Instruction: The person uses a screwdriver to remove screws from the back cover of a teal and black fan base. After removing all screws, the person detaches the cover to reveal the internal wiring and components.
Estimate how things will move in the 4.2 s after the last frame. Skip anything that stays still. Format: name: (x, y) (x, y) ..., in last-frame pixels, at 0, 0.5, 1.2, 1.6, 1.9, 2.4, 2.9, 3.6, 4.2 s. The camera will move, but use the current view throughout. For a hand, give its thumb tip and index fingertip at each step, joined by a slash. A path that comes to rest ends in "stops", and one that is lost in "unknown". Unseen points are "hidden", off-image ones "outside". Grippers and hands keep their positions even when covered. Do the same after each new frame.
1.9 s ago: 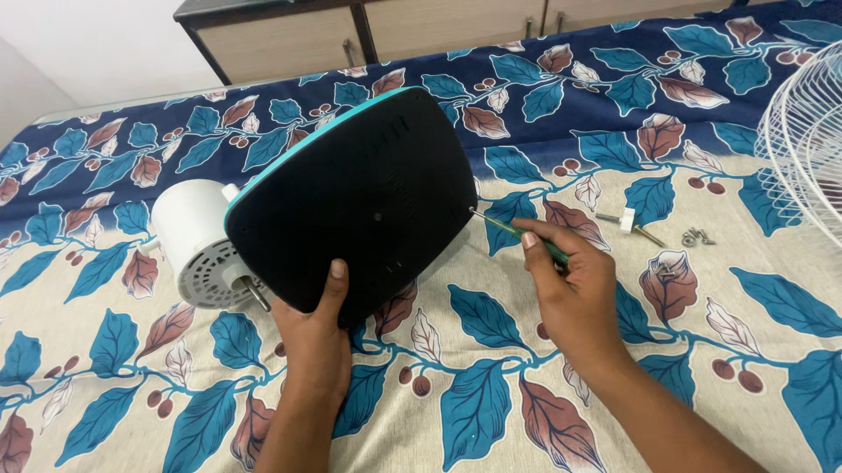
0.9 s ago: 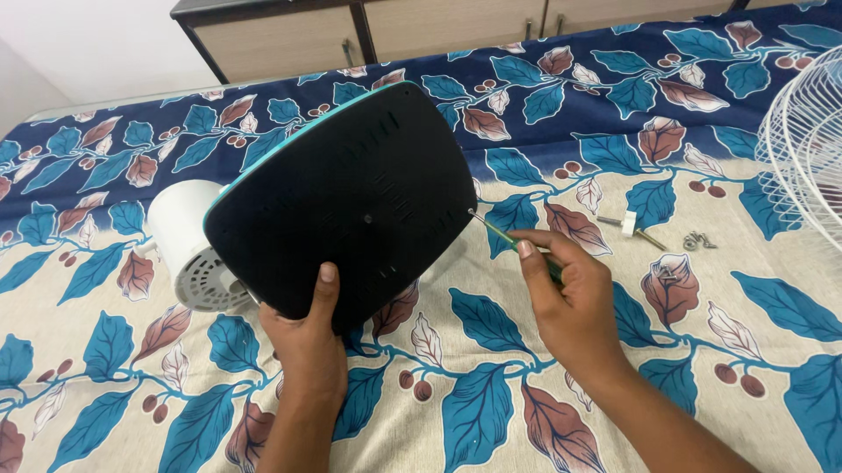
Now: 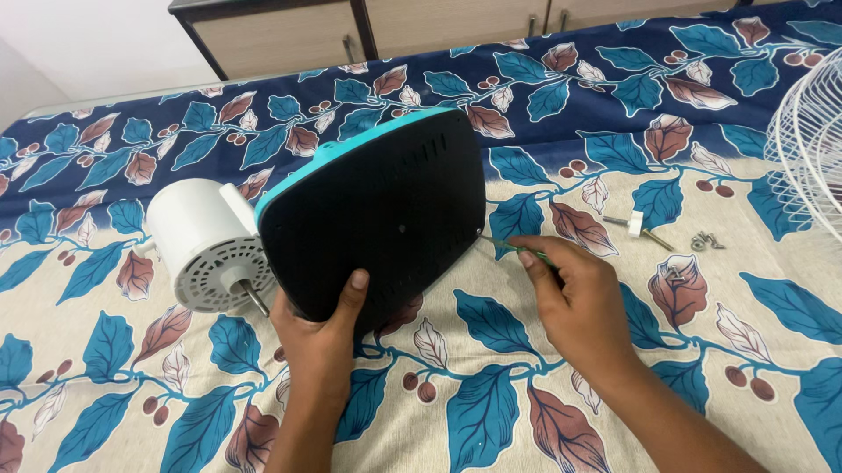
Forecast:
right hand: (523, 258)/(511, 243) (533, 249)/(517, 243) (531, 253)/(519, 246) (534, 260)/(528, 237) (531, 261)/(523, 242) (530, 255)/(524, 249) (535, 262)/(527, 244) (556, 267)/(529, 237) (535, 260)/(532, 249)

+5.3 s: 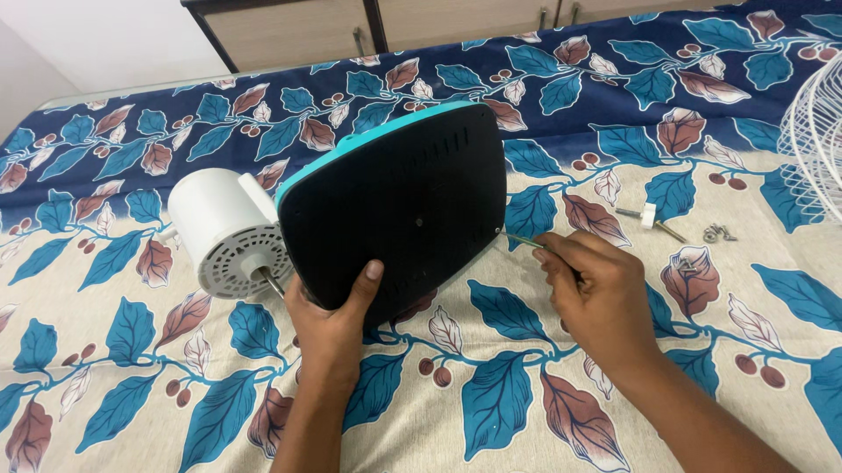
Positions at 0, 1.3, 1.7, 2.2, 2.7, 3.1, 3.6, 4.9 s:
green-handled screwdriver: (537, 246) (549, 234) (554, 257) (556, 270) (539, 270) (544, 276) (542, 278) (537, 276)
black base cover: (399, 217) (338, 181) (311, 213) (380, 187) (333, 205) (379, 195) (384, 196) (415, 171)
teal fan base: (376, 196) (326, 175) (308, 205) (368, 181) (326, 200) (368, 187) (374, 188) (390, 171)
small silver screw: (497, 230) (468, 178) (434, 220) (505, 219) (469, 197) (496, 237) (497, 241) (496, 259)
left hand: (381, 265)/(362, 259) (355, 272)/(322, 236) (370, 260)/(372, 237) (459, 249)/(422, 223) (442, 239)/(430, 216) (464, 245)/(444, 220) (467, 245)/(443, 224) (473, 246)/(445, 239)
right hand: (547, 258)/(538, 242) (563, 237)/(546, 252) (562, 266)/(545, 271) (556, 281)/(548, 269) (543, 281)/(529, 267) (541, 280)/(534, 270) (538, 282)/(531, 271) (546, 287)/(538, 270)

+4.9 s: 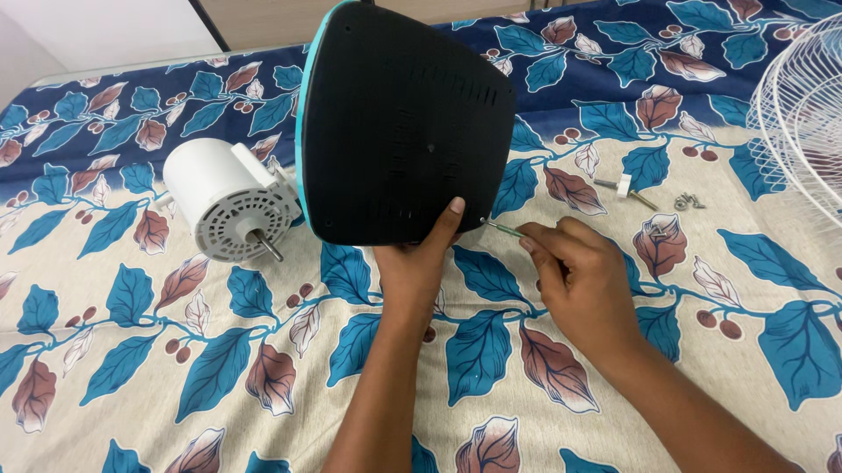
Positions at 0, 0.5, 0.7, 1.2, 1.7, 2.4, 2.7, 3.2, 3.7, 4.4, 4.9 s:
black base cover: (405, 134) (412, 130) (422, 129) (426, 131) (429, 131) (430, 131) (430, 130) (426, 129) stops
teal fan base: (382, 134) (387, 130) (395, 129) (398, 131) (402, 131) (402, 131) (402, 130) (398, 129) stops

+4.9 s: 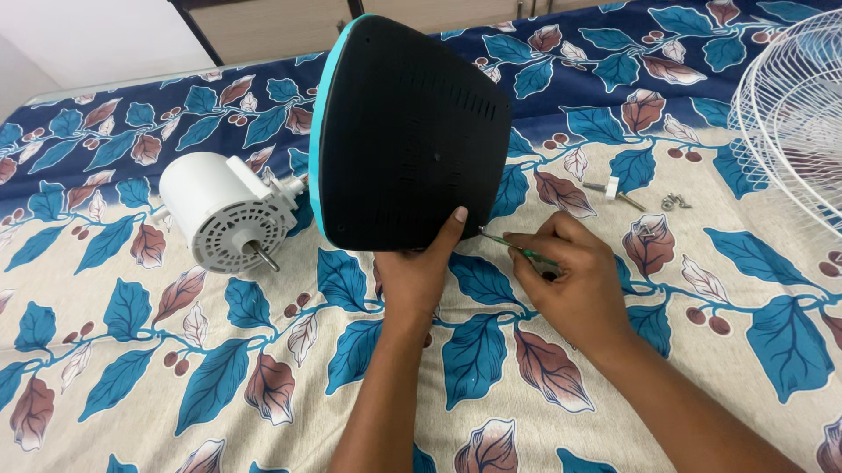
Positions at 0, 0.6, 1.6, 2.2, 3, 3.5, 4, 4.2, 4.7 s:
green-handled screwdriver: (526, 252) (527, 248) (530, 246) (535, 246) (534, 250) (531, 248) (529, 249) (528, 249) (535, 235)
small silver screw: (482, 229) (481, 230) (481, 229) (482, 230) (482, 230) (482, 231) (483, 229) (483, 229) (499, 207)
right hand: (516, 257)/(508, 236) (520, 256)/(511, 234) (525, 254)/(516, 237) (529, 251)/(524, 238) (520, 251)/(519, 244) (522, 255)/(516, 239) (518, 259)/(514, 238) (517, 250)/(517, 240) (526, 244)/(529, 238)

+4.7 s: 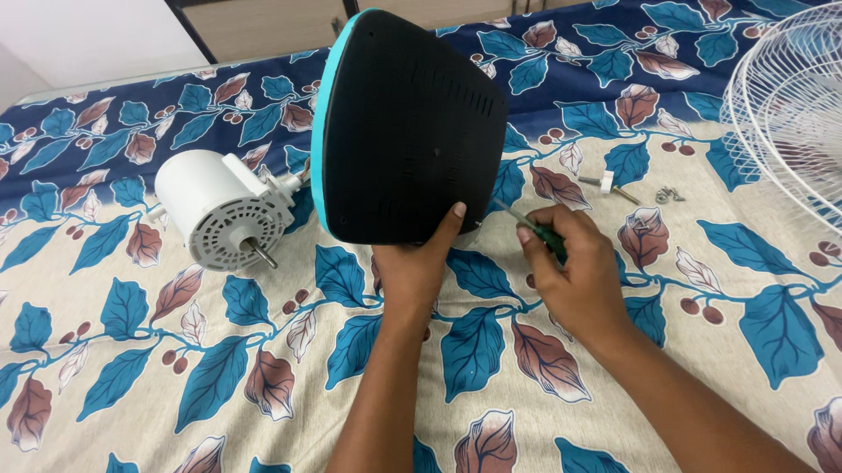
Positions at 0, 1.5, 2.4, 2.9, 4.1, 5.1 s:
green-handled screwdriver: (531, 227) (654, 203) (675, 223) (691, 222) (446, 117) (367, 141)
black base cover: (412, 135) (414, 143) (425, 156) (420, 165) (384, 230) (389, 230)
teal fan base: (385, 135) (386, 139) (395, 153) (387, 158) (360, 201) (342, 199)
small silver screw: (496, 200) (610, 193) (641, 219) hidden hidden hidden
left hand: (462, 211)/(434, 204) (467, 210)/(423, 201) (464, 217)/(420, 204) (289, 184)/(252, 157) (278, 256)/(297, 230) (361, 283)/(301, 229)
right hand: (523, 236)/(526, 231) (621, 209)/(622, 196) (661, 230)/(661, 216) (668, 222)/(669, 208) (418, 108)/(427, 116) (342, 169)/(350, 158)

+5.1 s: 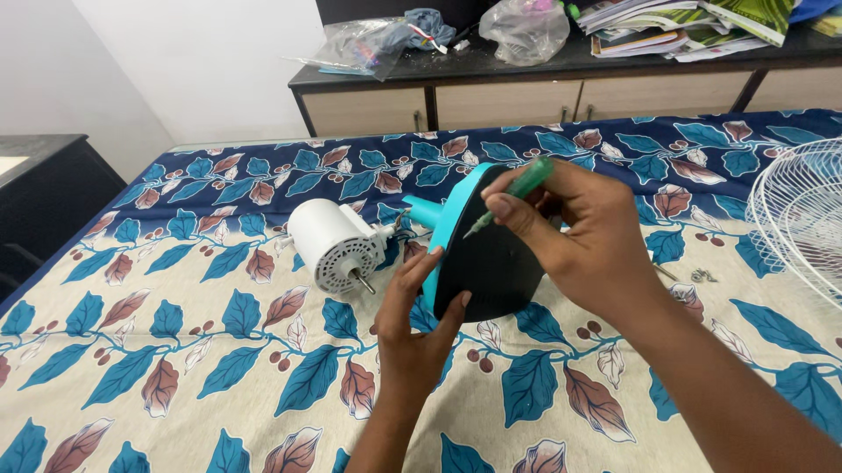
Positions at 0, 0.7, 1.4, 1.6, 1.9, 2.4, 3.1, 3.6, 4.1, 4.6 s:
green-handled screwdriver: (510, 196) (421, 158) (513, 177) (482, 228) (432, 230) (398, 234) (436, 198) (619, 268) (610, 283) (717, 170)
black base cover: (489, 260) (499, 278) (474, 274) (475, 282) (495, 279) (497, 276) (577, 390) (591, 377) (588, 374) (686, 296)
teal fan base: (457, 236) (455, 256) (448, 253) (452, 254) (465, 266) (472, 266) (484, 274) (486, 270) stops
left hand: (466, 296)/(437, 251) (491, 316)/(448, 248) (407, 282)/(409, 239) (415, 282)/(415, 244) (434, 285)/(429, 250) (439, 288)/(433, 257) (459, 293)/(434, 253) (461, 291)/(426, 253) (476, 299)/(440, 265) (470, 288)/(438, 254)
right hand: (496, 210)/(495, 205) (413, 178)/(445, 188) (498, 150)/(495, 190) (465, 233)/(464, 238) (424, 257)/(438, 247) (393, 261)/(428, 261) (426, 211)/(434, 229) (589, 299)/(619, 270) (600, 333)/(624, 291) (701, 204)/(702, 190)

